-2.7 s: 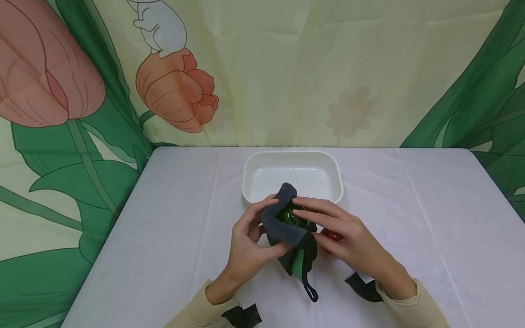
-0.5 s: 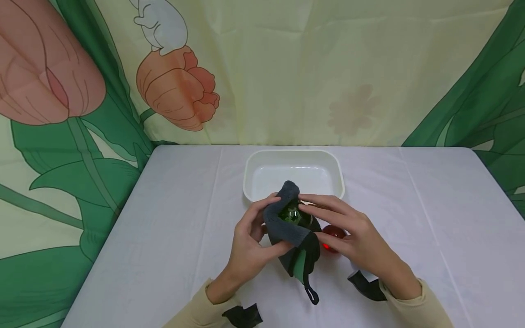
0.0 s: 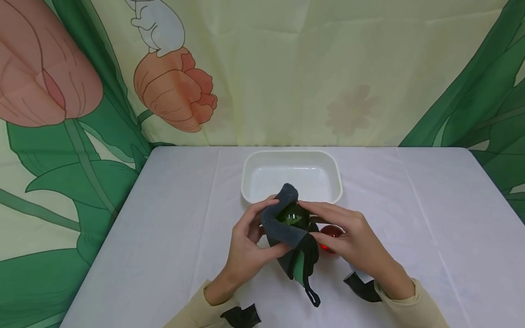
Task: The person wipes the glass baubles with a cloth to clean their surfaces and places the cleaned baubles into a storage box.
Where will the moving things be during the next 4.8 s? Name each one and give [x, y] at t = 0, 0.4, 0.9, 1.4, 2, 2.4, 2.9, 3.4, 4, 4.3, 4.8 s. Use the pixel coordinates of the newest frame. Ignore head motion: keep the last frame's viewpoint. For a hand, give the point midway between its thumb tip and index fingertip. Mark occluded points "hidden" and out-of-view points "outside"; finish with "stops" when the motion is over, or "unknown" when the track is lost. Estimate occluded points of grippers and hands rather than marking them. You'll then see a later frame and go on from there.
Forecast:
dark grey and green cloth: [289, 239] [289, 238] [289, 239] [287, 237] [287, 238] [279, 237] [268, 234] [261, 233] [259, 236] [260, 238] [261, 240]
green glass ball: [293, 218] [292, 217] [294, 217] [290, 216] [296, 217] [294, 216] [291, 209] [290, 189] stops
left hand: [285, 222] [285, 222] [285, 222] [283, 221] [283, 223] [274, 224] [262, 219] [253, 221] [251, 225] [251, 226] [255, 228]
right hand: [308, 223] [308, 225] [310, 223] [304, 224] [306, 222] [303, 221] [299, 211] [297, 192] [292, 186] stops

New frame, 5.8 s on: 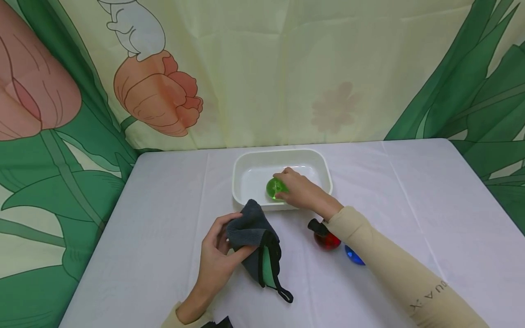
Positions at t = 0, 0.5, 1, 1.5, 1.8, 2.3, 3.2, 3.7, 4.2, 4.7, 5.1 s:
dark grey and green cloth: [257, 243] [257, 243] [259, 245] [258, 246] [258, 247] [256, 246] [252, 245] [255, 239] [266, 235] [278, 232] [284, 233]
green glass ball: [277, 189] [253, 198] stops
red glass ball: [327, 236] [327, 236] [327, 236] [327, 236] [327, 236] [327, 236] [327, 237] [324, 228] [307, 214] [296, 209] [290, 212]
right hand: [277, 187] [278, 180] [283, 182] [297, 195] [304, 210] [316, 234] [324, 240] [321, 230] [307, 216] [297, 209] [294, 206]

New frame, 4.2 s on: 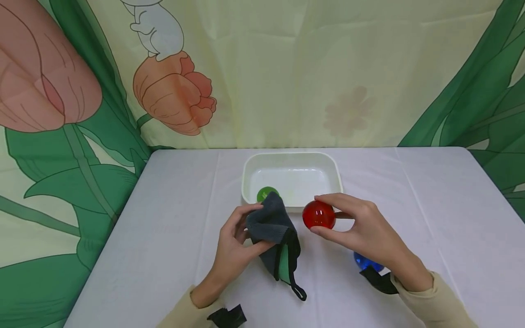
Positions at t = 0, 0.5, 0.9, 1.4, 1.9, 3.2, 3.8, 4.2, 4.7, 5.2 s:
dark grey and green cloth: [275, 236] [287, 233] [293, 235] [295, 237] [293, 238] [291, 238] stops
red glass ball: [318, 216] [307, 211] [301, 213] [300, 216] [296, 218] [293, 215] stops
left hand: [269, 225] [283, 220] [290, 220] [294, 222] [290, 224] [285, 220] [287, 221] [284, 219] stops
right hand: [318, 218] [307, 211] [304, 208] [303, 216] [306, 215] [305, 225] [307, 218] [306, 224] stops

